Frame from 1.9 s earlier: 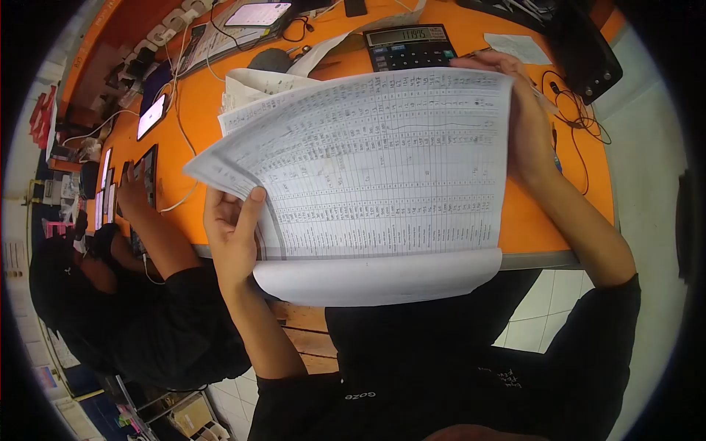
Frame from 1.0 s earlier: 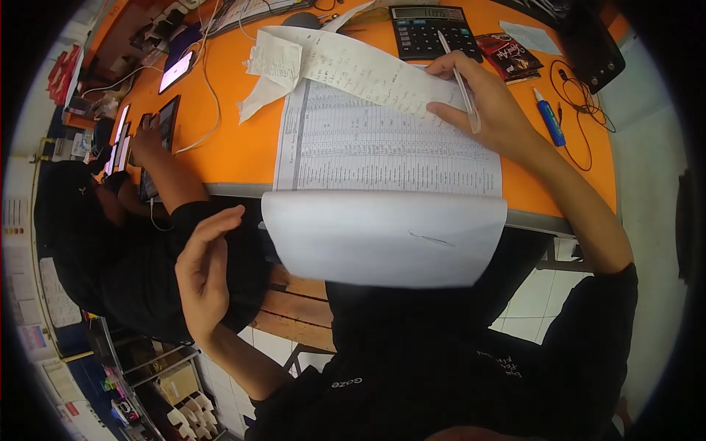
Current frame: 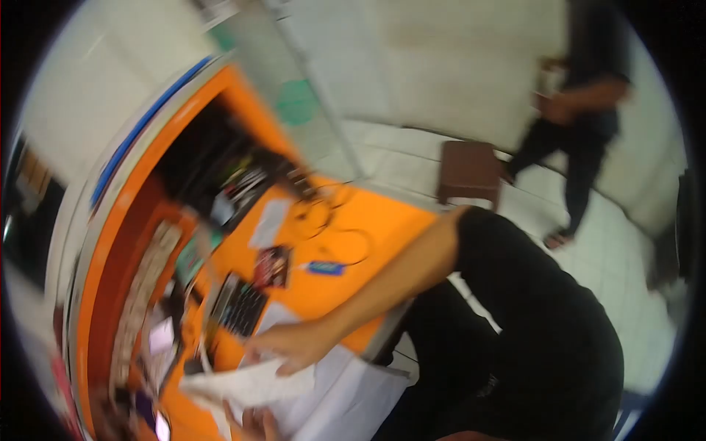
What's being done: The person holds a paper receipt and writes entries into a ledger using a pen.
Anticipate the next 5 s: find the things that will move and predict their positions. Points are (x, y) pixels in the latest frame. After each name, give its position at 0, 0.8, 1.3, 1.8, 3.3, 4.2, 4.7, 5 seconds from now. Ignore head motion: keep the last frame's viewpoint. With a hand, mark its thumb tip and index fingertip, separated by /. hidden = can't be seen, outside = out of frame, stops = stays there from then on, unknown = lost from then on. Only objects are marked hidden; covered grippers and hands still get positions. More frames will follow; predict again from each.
long handwritten paper receipt: (243, 386) (245, 380) (245, 380) (249, 381) (250, 382) (249, 383) (256, 380) (270, 396)
clear pen with red stripe: hidden (283, 352) (279, 350) (275, 349) (275, 348) (275, 348) (264, 339) (283, 377)
left hand: (263, 413)/(227, 398) (222, 435)/(187, 413) outside/(179, 426) outside outside outside (269, 417)/(262, 419) (254, 408)/(239, 409)
right hand: (283, 379)/(253, 363) (289, 372)/(261, 358) (279, 369)/(256, 358) (284, 372)/(258, 359) (283, 371)/(260, 356) (282, 372)/(260, 357) (273, 366)/(248, 352) (305, 400)/(271, 394)

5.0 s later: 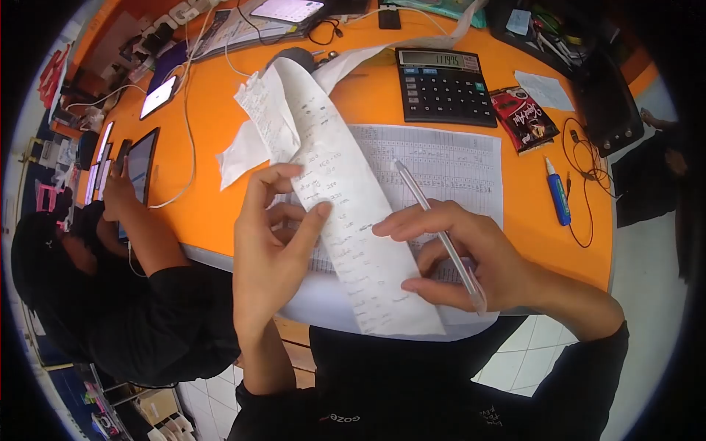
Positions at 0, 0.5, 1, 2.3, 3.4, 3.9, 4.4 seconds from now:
stapled paper ledger: (406, 209) (406, 209) (406, 209) (406, 209) (395, 223) (381, 227) (387, 224)
long handwritten paper receipt: (336, 193) (341, 209) (343, 229) (341, 223) (325, 216) (310, 214) (312, 210)
clear pen with red stripe: (440, 234) (440, 122) hidden (393, 199) (408, 195) (398, 207) (441, 123)
left hand: (325, 202)/(294, 174) (324, 227)/(312, 209) (310, 230)/(304, 211) (289, 166)/(254, 124) (294, 198)/(295, 147) (303, 203)/(297, 145) (315, 211)/(299, 145)
right hand: (413, 282)/(395, 229) (410, 144)/(395, 110) (322, 155)/(321, 149) (385, 213)/(367, 198) (404, 213)/(369, 198) (399, 225)/(368, 218) (437, 108)/(403, 122)

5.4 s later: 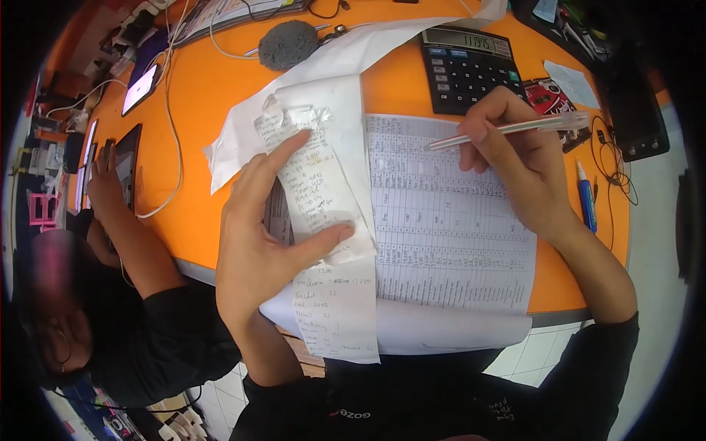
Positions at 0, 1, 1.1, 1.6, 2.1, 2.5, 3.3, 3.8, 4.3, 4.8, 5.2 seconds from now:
long handwritten paper receipt: (329, 215) (328, 216) (328, 216) (326, 216) (325, 215) (324, 218) (320, 224) (324, 229) stops
clear pen with red stripe: (507, 130) (498, 153) stops
left hand: (344, 232)/(311, 139) (343, 235)/(311, 140) (342, 233)/(310, 139) (337, 228)/(308, 136) (341, 235)/(312, 140) (344, 237)/(313, 140) (334, 247)/(308, 146) (331, 295)/(313, 153) (326, 302)/(314, 152) (332, 301)/(319, 152) (334, 261)/(314, 149)
right hand: (471, 128)/(465, 138) (444, 163)/(467, 160) (444, 163)/(466, 160) (442, 167)/(465, 162) (445, 162)/(463, 160) (454, 149)/(468, 152) (449, 157)/(464, 158) (448, 157)/(463, 158) (450, 151)/(464, 155) (452, 153)/(466, 156) (446, 160)/(462, 158)

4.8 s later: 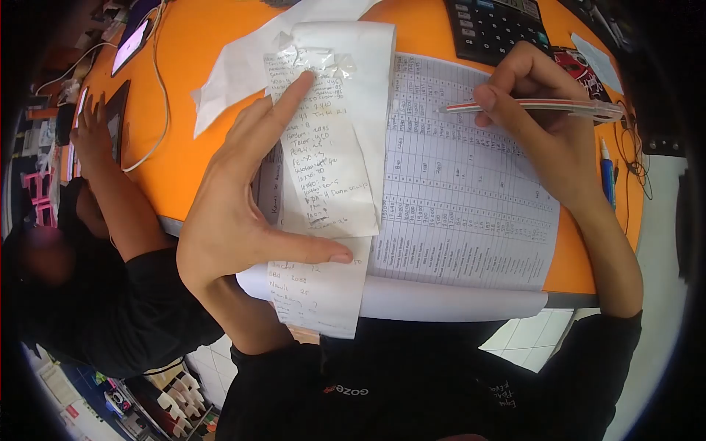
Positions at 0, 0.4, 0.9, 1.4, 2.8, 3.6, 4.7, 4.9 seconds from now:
long handwritten paper receipt: (328, 176) (323, 176) (319, 175) (316, 174) (314, 196) (317, 193) (325, 176) (324, 174)
clear pen with red stripe: (532, 105) (533, 105) (535, 104) (540, 104) (528, 110) (517, 133) (572, 22) (578, 24)
left hand: (330, 263)/(321, 85) (333, 215)/(315, 80) (329, 210)/(304, 74) (328, 206)/(297, 73) (330, 212)/(287, 70) (327, 206)/(291, 73) (329, 195)/(289, 62) (327, 196)/(287, 63)
right hand: (479, 99)/(494, 105) (474, 104)/(490, 106) (472, 100)/(492, 105) (477, 99)/(498, 105) (484, 107)/(491, 96) (482, 110)/(476, 90) (568, 51)/(544, 91) (573, 50)/(546, 91)

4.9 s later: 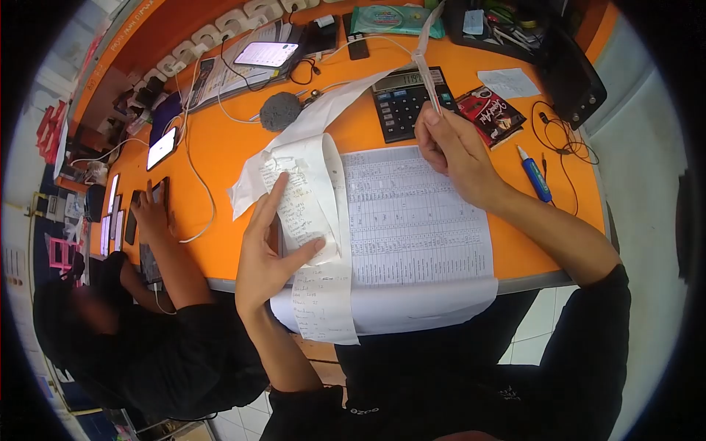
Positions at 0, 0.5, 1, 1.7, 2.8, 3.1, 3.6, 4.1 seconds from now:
clear pen with red stripe: (430, 90) (432, 89) (433, 141) (430, 213) (509, 418) hidden hidden hidden
right hand: (428, 112)/(427, 146) (431, 109)/(425, 145) (401, 152)/(401, 162) (414, 218)/(400, 202) (451, 437)/(412, 420) unknown

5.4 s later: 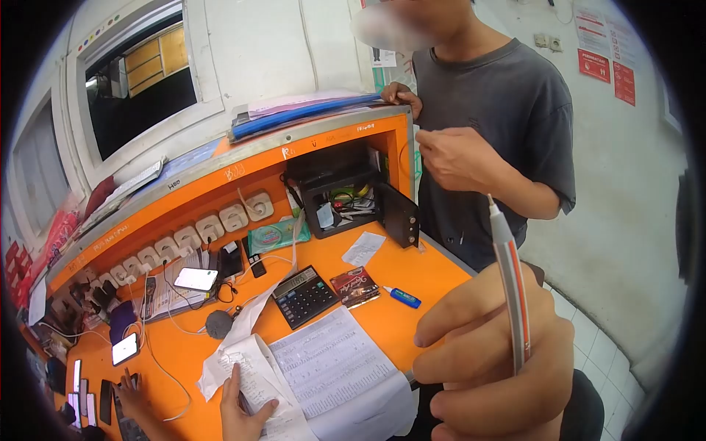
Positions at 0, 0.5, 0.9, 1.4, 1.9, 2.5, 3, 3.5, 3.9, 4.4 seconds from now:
clear pen with red stripe: (515, 292) (525, 294) (349, 258) (328, 327) (335, 354) (330, 358) (317, 350) (312, 373) (306, 355) (326, 354)
left hand: (273, 403)/(238, 365) (277, 408)/(238, 366) (274, 404)/(237, 364) (273, 401)/(236, 361) (263, 394)/(224, 361) (259, 397)/(215, 363) (263, 397)/(221, 363) (266, 397)/(226, 362) (267, 395)/(226, 361) (286, 405)/(233, 362)
right hand: (427, 404)/(439, 380) (428, 418)/(454, 424) (425, 365)/(394, 352) (329, 339)/(315, 339) (341, 358)/(327, 362) (335, 355)/(324, 359) (331, 346)/(311, 348) (337, 361)/(314, 368) (333, 347)/(313, 349) (343, 364)/(336, 360)

